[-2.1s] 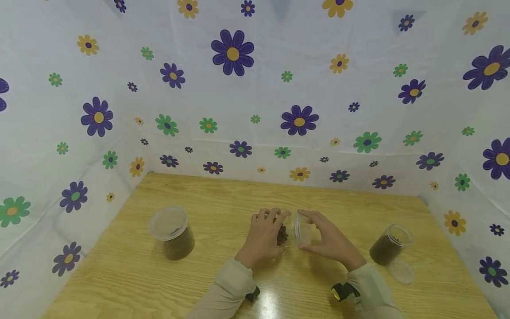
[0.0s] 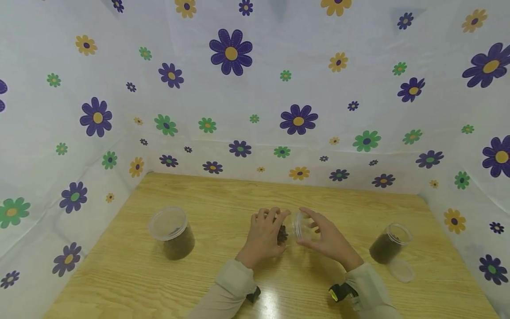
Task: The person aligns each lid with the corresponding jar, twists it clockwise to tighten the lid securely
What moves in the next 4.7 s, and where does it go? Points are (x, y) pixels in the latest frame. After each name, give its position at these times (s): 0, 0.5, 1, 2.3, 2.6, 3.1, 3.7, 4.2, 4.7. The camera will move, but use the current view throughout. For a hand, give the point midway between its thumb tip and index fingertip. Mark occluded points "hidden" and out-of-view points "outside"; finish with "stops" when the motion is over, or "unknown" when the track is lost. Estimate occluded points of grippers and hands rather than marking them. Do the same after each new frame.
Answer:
medium clear jar with dark contents: hidden (282, 230) (283, 226) (263, 212) (256, 203) (251, 195) stops
medium translucent plastic lid: (302, 227) (300, 226) (295, 219) (264, 198) (257, 190) (252, 182) stops
right hand: (288, 219) (288, 218) (289, 219) (272, 212) (277, 216) (286, 222) (334, 236) (381, 235) (397, 235)

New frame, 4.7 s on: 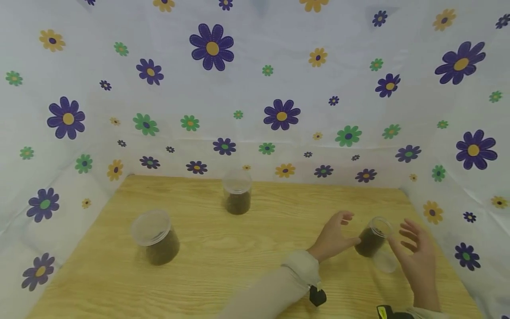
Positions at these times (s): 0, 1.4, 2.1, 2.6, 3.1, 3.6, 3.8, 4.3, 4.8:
small clear jar with dark contents: (373, 237) (346, 228) (326, 230) (313, 229) (306, 230) (307, 231) (306, 231) (306, 231) (302, 232)
small translucent plastic lid: (385, 261) (385, 261) (385, 261) (385, 261) (385, 261) (383, 257) (382, 256) (381, 253) (379, 253)
left hand: (343, 222) (331, 220) (311, 221) (299, 222) (292, 223) (299, 225) (298, 225) (298, 225) (294, 226)
right hand: (379, 223) (340, 221) (321, 222) (309, 222) (302, 222) (338, 221) (352, 228) (357, 245) (358, 248)

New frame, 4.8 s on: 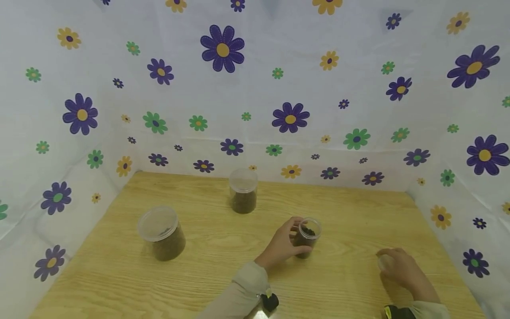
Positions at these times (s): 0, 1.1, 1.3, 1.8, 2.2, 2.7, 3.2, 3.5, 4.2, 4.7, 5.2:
small translucent plastic lid: (385, 262) (369, 240) (364, 236) (351, 232) (344, 232) (341, 233) (338, 239) (337, 240) (332, 243) stops
left hand: (298, 230) (300, 231) (299, 231) (300, 232) (300, 232) (303, 234) stops
right hand: (363, 256) (349, 231) (344, 227) (333, 225) (327, 225) (326, 226) (323, 232) (322, 233) (319, 236) (316, 236) (314, 238)

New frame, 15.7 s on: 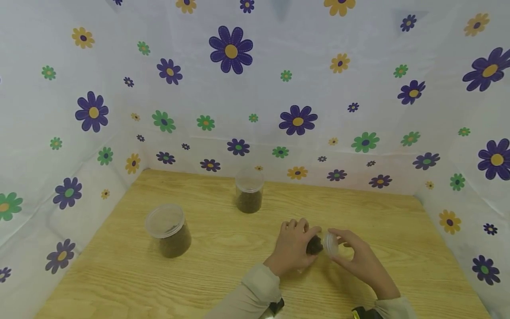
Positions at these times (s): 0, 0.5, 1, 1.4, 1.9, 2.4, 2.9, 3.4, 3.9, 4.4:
small translucent plastic lid: (331, 245) (332, 245) (332, 244) (331, 246) (332, 247) (331, 248) (331, 248) (330, 246) (324, 235) (322, 230)

